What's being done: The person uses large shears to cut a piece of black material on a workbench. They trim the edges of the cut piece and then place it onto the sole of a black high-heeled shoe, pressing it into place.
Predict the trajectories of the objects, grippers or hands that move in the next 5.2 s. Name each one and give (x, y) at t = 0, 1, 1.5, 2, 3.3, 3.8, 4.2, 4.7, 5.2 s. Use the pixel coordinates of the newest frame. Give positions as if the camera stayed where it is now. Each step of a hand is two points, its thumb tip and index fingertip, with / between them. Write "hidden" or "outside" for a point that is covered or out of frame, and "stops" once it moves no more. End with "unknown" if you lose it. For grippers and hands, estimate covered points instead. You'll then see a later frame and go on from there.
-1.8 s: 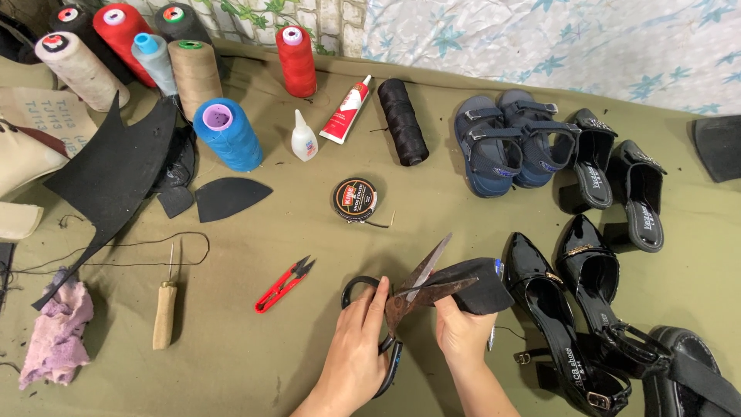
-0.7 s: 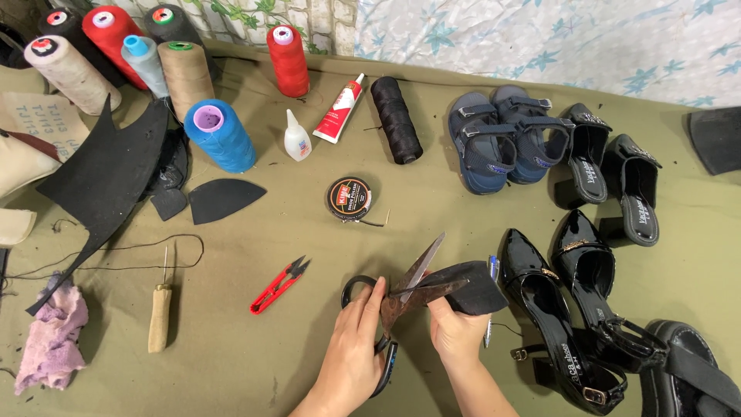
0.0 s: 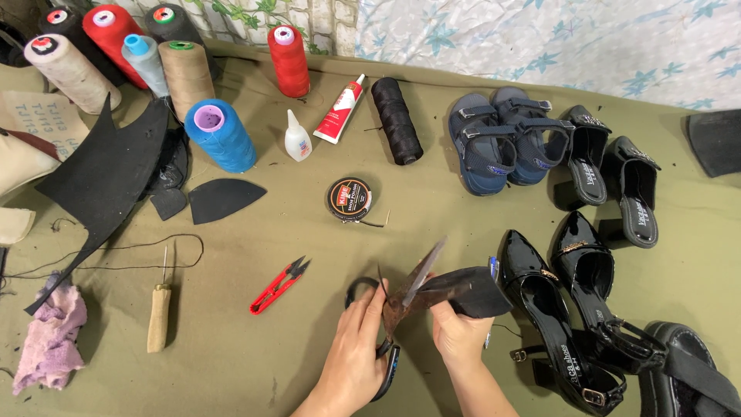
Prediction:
right hand: (429, 292)/(443, 282) (424, 291)/(432, 283) (426, 290)/(432, 277) (445, 285)/(455, 266) (430, 287)/(440, 276) (426, 288)/(432, 281) stops

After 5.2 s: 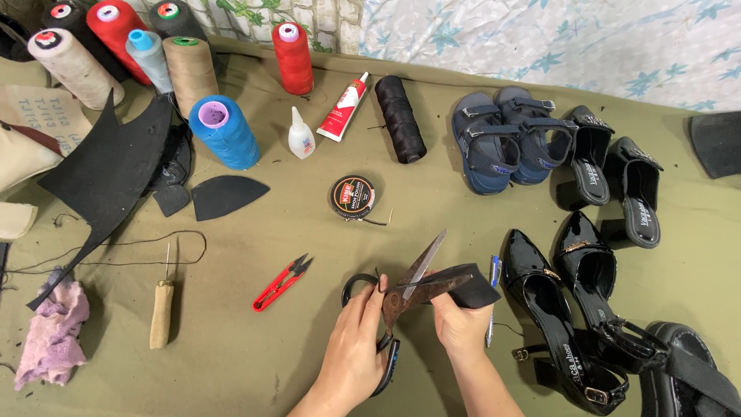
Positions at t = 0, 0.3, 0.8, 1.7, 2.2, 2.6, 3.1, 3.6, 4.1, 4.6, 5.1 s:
pointed black sole piece: (470, 286) (468, 288) (466, 287) (465, 287) (466, 286) (454, 268) (443, 260) (443, 259) (443, 260) (457, 267) (463, 289)
right hand: (432, 286)/(437, 277) (429, 287)/(431, 280) (428, 287)/(429, 279) (428, 286)/(433, 281) (428, 286)/(433, 278) (431, 277)/(428, 262) (425, 270)/(427, 261) (425, 270)/(428, 259) (425, 271)/(429, 260) (426, 273)/(431, 270) (423, 289)/(428, 284)

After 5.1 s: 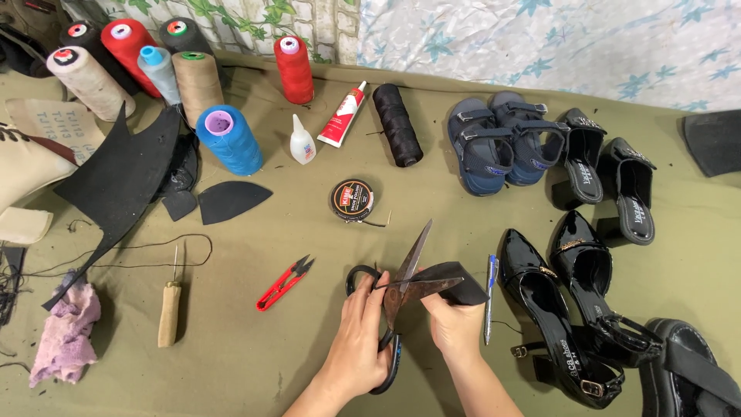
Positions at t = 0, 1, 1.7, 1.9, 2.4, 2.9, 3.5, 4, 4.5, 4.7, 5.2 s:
left hand: (386, 338)/(385, 280) (370, 328)/(379, 278) (369, 337)/(384, 280) (371, 336)/(380, 277) (368, 338)/(382, 279) (370, 337)/(380, 279) (371, 335)/(376, 277) (365, 337)/(378, 278) (372, 337)/(376, 277) stops

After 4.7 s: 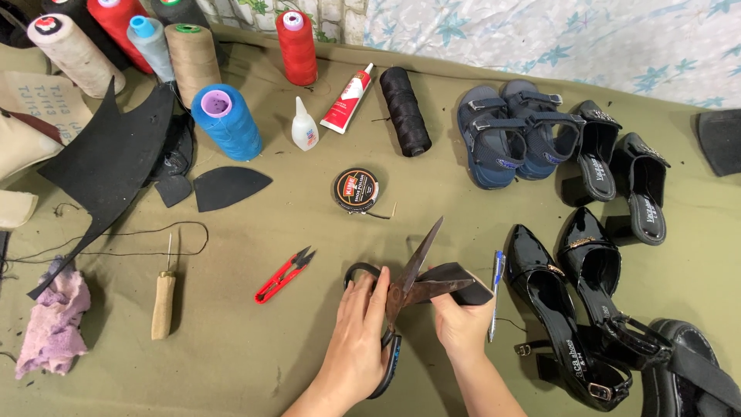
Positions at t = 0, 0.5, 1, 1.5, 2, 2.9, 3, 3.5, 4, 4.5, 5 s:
large black-handled shears: (398, 294) (399, 294) (399, 294) (398, 292) (400, 294) (398, 294) (399, 293) (350, 271) (366, 268) (358, 266) (346, 255)
pointed black sole piece: (463, 284) (464, 283) (466, 286) (464, 286) (466, 287) (467, 287) (465, 283) (493, 260) (457, 266) (438, 306) (444, 302)
left hand: (376, 334)/(381, 273) (378, 336)/(382, 274) (368, 335)/(383, 274) (371, 337)/(383, 273) (369, 342)/(385, 275) (371, 336)/(385, 276) (374, 338)/(386, 275) (354, 336)/(367, 263) (370, 323)/(383, 266) (360, 320)/(377, 258) (347, 306)/(367, 247)
right hand: (428, 281)/(428, 281) (430, 280)/(430, 279) (431, 284)/(435, 273) (429, 282)/(430, 285) (432, 284)/(439, 286) (431, 282)/(435, 272) (432, 280)/(436, 272) (495, 257)/(497, 242) (490, 266)/(465, 247) (451, 300)/(458, 271) unknown

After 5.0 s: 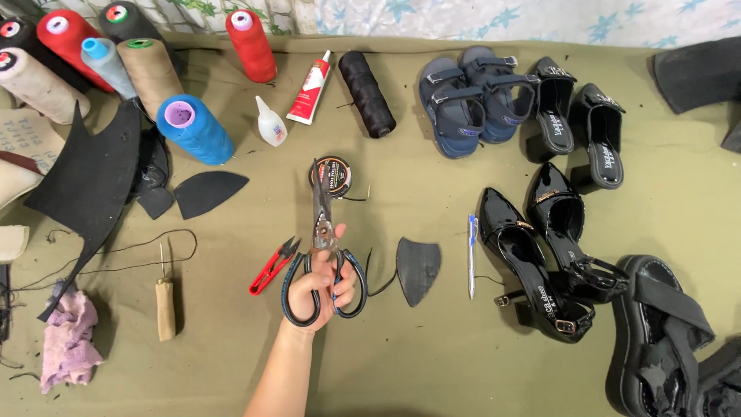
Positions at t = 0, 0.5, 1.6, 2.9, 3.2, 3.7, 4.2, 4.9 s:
large black-handled shears: (323, 239) (322, 238) (311, 240) (317, 236) (318, 235) (311, 237) (313, 237) (329, 374)
pointed black sole piece: (418, 269) (418, 269) (417, 256) (415, 267) (415, 267) (415, 267) (411, 269) (420, 301)
left hand: (329, 284)/(343, 228) (328, 284)/(341, 228) (312, 283)/(330, 227) (324, 278)/(336, 225) (324, 278)/(337, 225) (319, 278)/(331, 224) (323, 284)/(333, 227) outside/(326, 369)

